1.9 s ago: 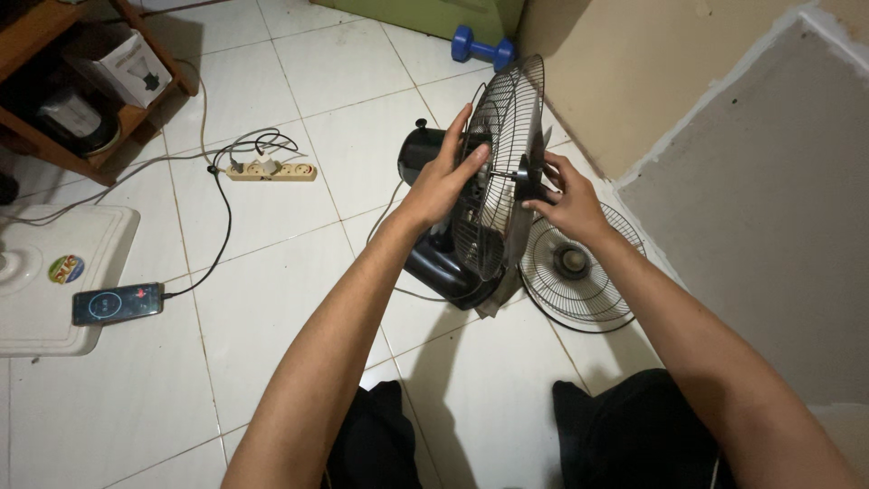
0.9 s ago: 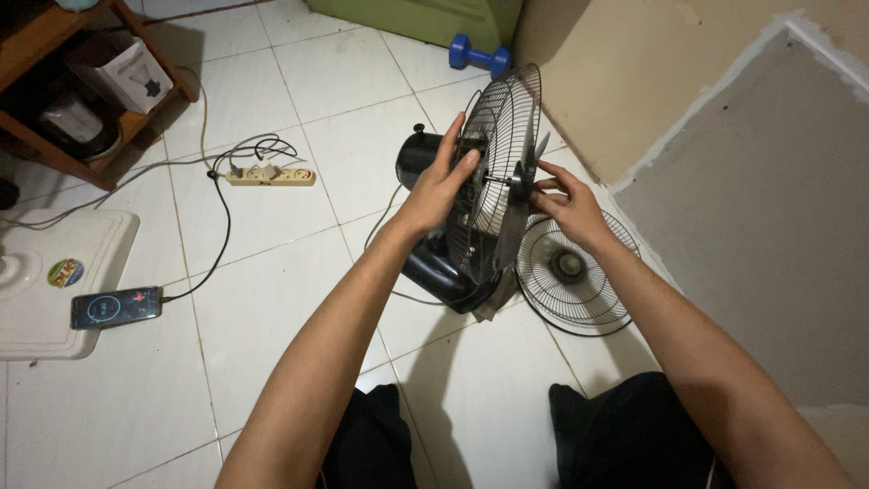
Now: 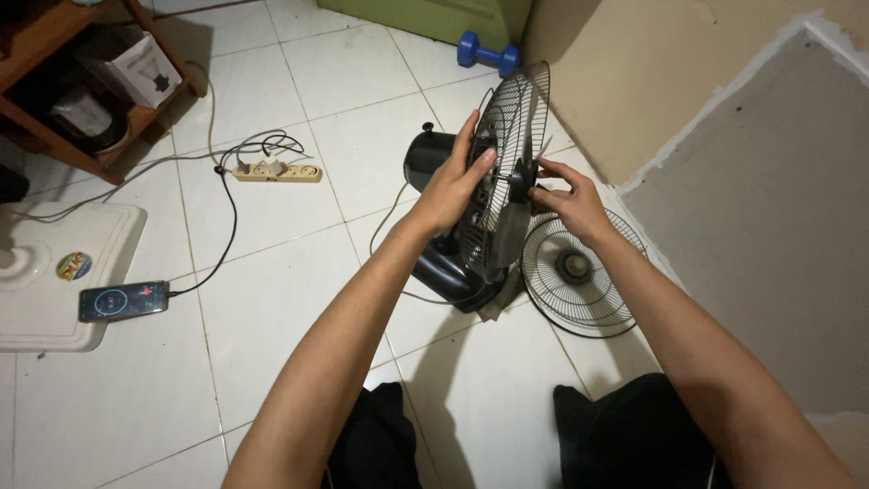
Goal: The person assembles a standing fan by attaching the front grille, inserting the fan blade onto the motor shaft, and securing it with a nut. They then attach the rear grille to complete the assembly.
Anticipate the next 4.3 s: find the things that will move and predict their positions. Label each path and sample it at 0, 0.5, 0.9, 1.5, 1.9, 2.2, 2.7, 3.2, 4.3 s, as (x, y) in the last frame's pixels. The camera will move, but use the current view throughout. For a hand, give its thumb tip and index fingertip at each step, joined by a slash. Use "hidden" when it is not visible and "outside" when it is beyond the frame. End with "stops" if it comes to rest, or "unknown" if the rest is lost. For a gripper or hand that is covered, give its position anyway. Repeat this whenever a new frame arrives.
dark three-blade fan propeller: (521, 179) (519, 181) (516, 181) (511, 180) (513, 178) (510, 182) (514, 179) (515, 176) (503, 175)
left hand: (492, 151)/(474, 110) (490, 153)/(473, 112) (495, 153)/(476, 112) (465, 143)/(449, 114) (432, 153)/(390, 141) (448, 156)/(399, 140) stops
right hand: (536, 192)/(538, 160) (536, 187)/(539, 157) (534, 187)/(534, 159) (536, 178)/(532, 157) (533, 170)/(531, 165) (530, 167)/(521, 168) (528, 163)/(517, 163) (530, 158)/(519, 159) (521, 155)/(508, 166)

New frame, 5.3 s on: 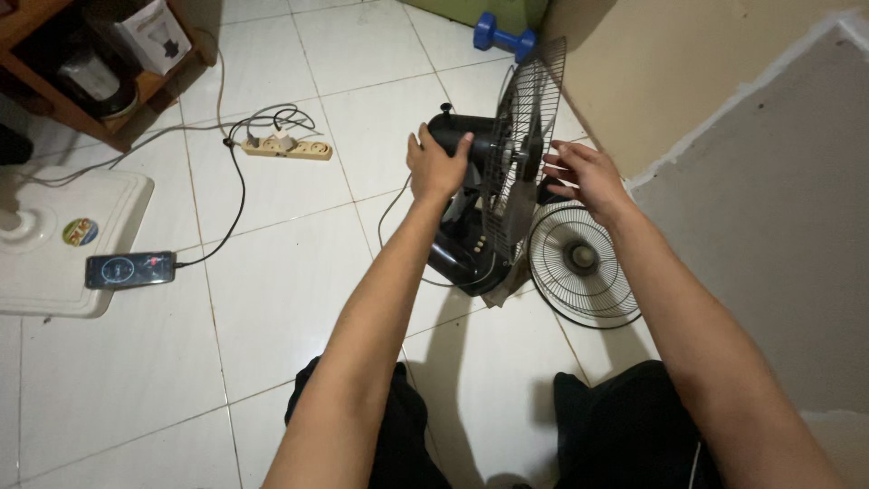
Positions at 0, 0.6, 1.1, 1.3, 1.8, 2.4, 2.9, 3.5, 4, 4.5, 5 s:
black fan body with rear wire grille: (485, 179) (491, 188) (498, 181) (497, 181) (506, 181) (500, 181) (483, 167) stops
off-white plastic blade nut: (584, 255) (584, 255) (584, 255) (584, 255) (584, 255) (584, 255) (584, 255) (584, 255) (584, 255) (595, 261) (631, 218)
left hand: (471, 135)/(418, 123) (533, 135)/(510, 95) (524, 147)/(514, 99) (525, 150)/(516, 101) (554, 170)/(545, 113) (553, 153)/(537, 102) (595, 163)/(598, 116) (628, 210)/(639, 170) (594, 232)/(601, 201) (583, 237)/(587, 208) (598, 213)/(603, 180)
right hand: (564, 149)/(553, 145) (543, 178)/(544, 158) (540, 182)/(548, 159) (541, 181)/(550, 158) (548, 184)/(553, 163) (552, 179)/(555, 154) (636, 184)/(648, 153) (692, 202)/(708, 177) (628, 255)/(634, 235) (610, 261)/(606, 248) (644, 222)/(642, 205)

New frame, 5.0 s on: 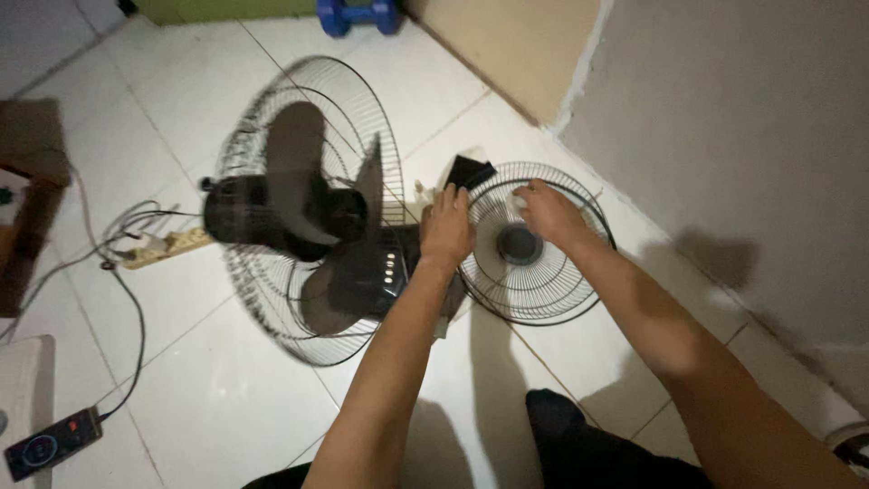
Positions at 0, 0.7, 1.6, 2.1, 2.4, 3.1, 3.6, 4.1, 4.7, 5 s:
black fan body with rear wire grille: (299, 240) (299, 240) (311, 269) (293, 286) (281, 298) (287, 283) (288, 280) (278, 281) (261, 289) (254, 294)
dark three-blade fan propeller: (335, 215) (335, 215) (335, 215) (335, 215) (335, 215) (337, 222) (323, 221) (311, 222) (307, 226) (303, 225)
off-white plastic blade nut: (520, 201) (485, 171) (390, 213) (382, 218) (383, 217) (378, 213) (368, 211) (354, 211) (337, 215) (336, 215)
left hand: (469, 223)/(459, 186) (400, 236)/(396, 178) (325, 244)/(256, 180) (315, 249)/(263, 180) (297, 241)/(252, 184) (248, 241)/(220, 190) (205, 231)/(191, 189) (176, 233)/(167, 190) (186, 236)/(172, 193) (176, 237)/(166, 191)
right hand: (521, 212)/(513, 194) (484, 186)/(486, 150) (391, 227)/(391, 197) (385, 231)/(381, 207) (387, 230)/(385, 206) (384, 226)/(382, 199) (374, 225)/(371, 198) (363, 225)/(356, 196) (345, 228)/(334, 202) (340, 231)/(331, 200)

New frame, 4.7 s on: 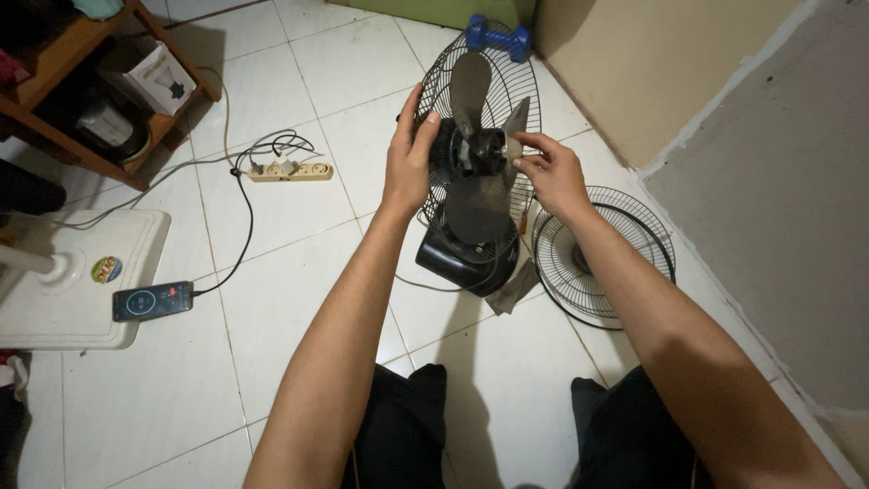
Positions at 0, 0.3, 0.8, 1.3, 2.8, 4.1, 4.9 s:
right hand: (516, 161)/(513, 138) (512, 162)/(512, 136) (512, 163)/(509, 138) (512, 161)/(512, 135) (505, 158)/(509, 137) (509, 143)/(524, 135) (507, 147)/(519, 139)

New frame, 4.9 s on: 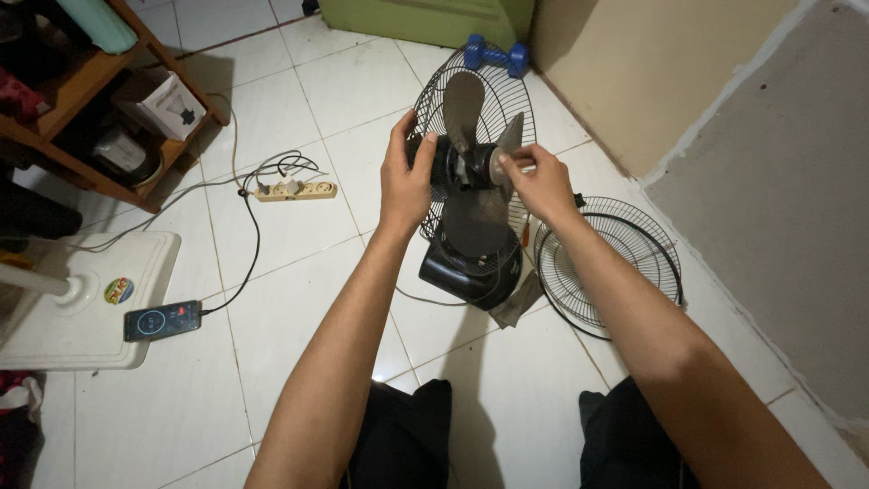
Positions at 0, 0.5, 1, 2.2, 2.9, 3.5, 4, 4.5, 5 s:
right hand: (502, 163)/(514, 155) (498, 179)/(505, 147) (497, 175)/(506, 156) (496, 178)/(504, 158) (495, 172)/(510, 163) (498, 168)/(514, 166) (502, 168)/(514, 168) (505, 186)/(505, 157) (503, 172)/(512, 161)

